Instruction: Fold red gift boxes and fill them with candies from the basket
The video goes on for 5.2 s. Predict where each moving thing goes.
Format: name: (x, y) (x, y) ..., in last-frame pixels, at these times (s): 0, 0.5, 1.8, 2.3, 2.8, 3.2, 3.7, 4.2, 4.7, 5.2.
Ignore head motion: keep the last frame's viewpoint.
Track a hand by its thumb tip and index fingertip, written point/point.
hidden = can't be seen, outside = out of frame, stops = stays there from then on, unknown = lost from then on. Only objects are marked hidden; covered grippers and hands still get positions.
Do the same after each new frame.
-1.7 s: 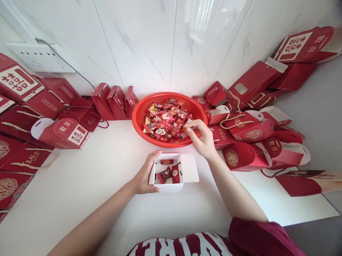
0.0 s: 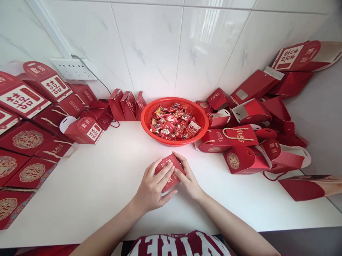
red gift box with cord handle: (169, 173) (105, 159) (61, 146) (65, 147) stops
red gift box with open white flaps: (219, 119) (219, 119) (219, 119) (219, 119) (219, 119) (219, 119) (219, 119) (216, 116) (217, 86) (167, 175)
red and white candy packet: (192, 129) (192, 129) (192, 129) (192, 129) (192, 129) (192, 129) (188, 123) (190, 126) stops
left hand: (172, 189)/(176, 168) (111, 163)/(105, 150) (95, 141)/(83, 129) (155, 162)/(162, 158) (158, 159)/(163, 156) (164, 133)/(164, 134) (154, 135)/(155, 134) (156, 138)/(159, 136) (155, 137)/(158, 134) (137, 137)/(140, 131)
right hand: (176, 168)/(175, 154) (190, 159)/(189, 149) (165, 230)/(157, 234) unknown

